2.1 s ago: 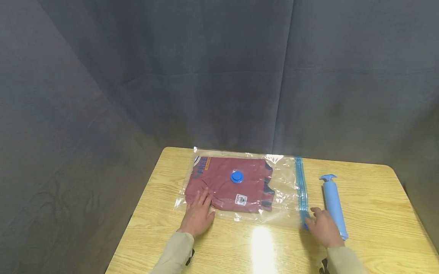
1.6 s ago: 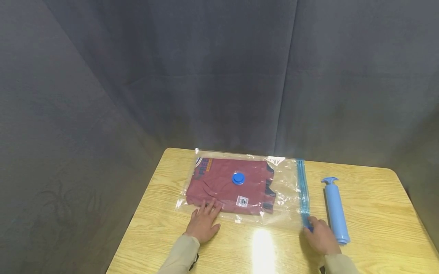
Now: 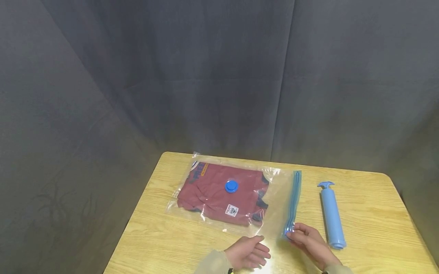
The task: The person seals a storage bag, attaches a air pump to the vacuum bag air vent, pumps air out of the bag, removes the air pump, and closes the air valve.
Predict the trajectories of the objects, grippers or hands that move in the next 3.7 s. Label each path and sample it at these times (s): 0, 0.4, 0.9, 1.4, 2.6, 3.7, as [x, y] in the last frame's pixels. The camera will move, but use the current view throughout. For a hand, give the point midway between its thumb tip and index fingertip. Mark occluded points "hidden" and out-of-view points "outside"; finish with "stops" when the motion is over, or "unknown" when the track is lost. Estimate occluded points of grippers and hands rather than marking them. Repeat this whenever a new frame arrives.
left hand: [264, 238] [276, 236] [281, 234] [284, 236] [286, 235] [288, 239]
right hand: [284, 226] [284, 228] [285, 233] [285, 237] [287, 235] [289, 215]

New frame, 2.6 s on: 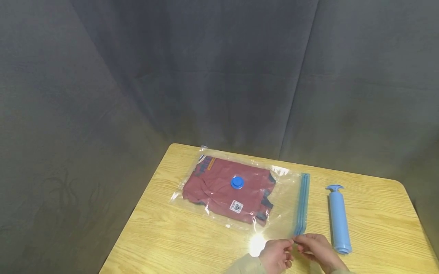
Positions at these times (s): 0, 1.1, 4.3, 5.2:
left hand: [290, 236] [292, 240] [297, 257] [221, 200]
right hand: [291, 235] [294, 216] [303, 219] [304, 215]

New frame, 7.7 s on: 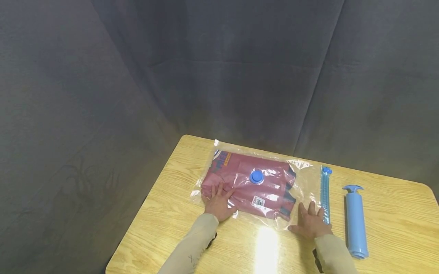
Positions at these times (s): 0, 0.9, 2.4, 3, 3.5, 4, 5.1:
left hand: [237, 193] [248, 179] [258, 174] stops

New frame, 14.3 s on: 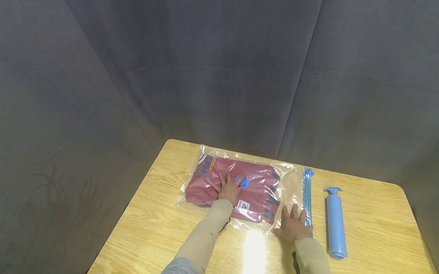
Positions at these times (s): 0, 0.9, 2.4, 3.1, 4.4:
round blue valve cap: [242, 180] [243, 181] [173, 181] [174, 183] [174, 184]
left hand: [244, 178] [243, 178] [177, 177] [177, 179] [168, 183]

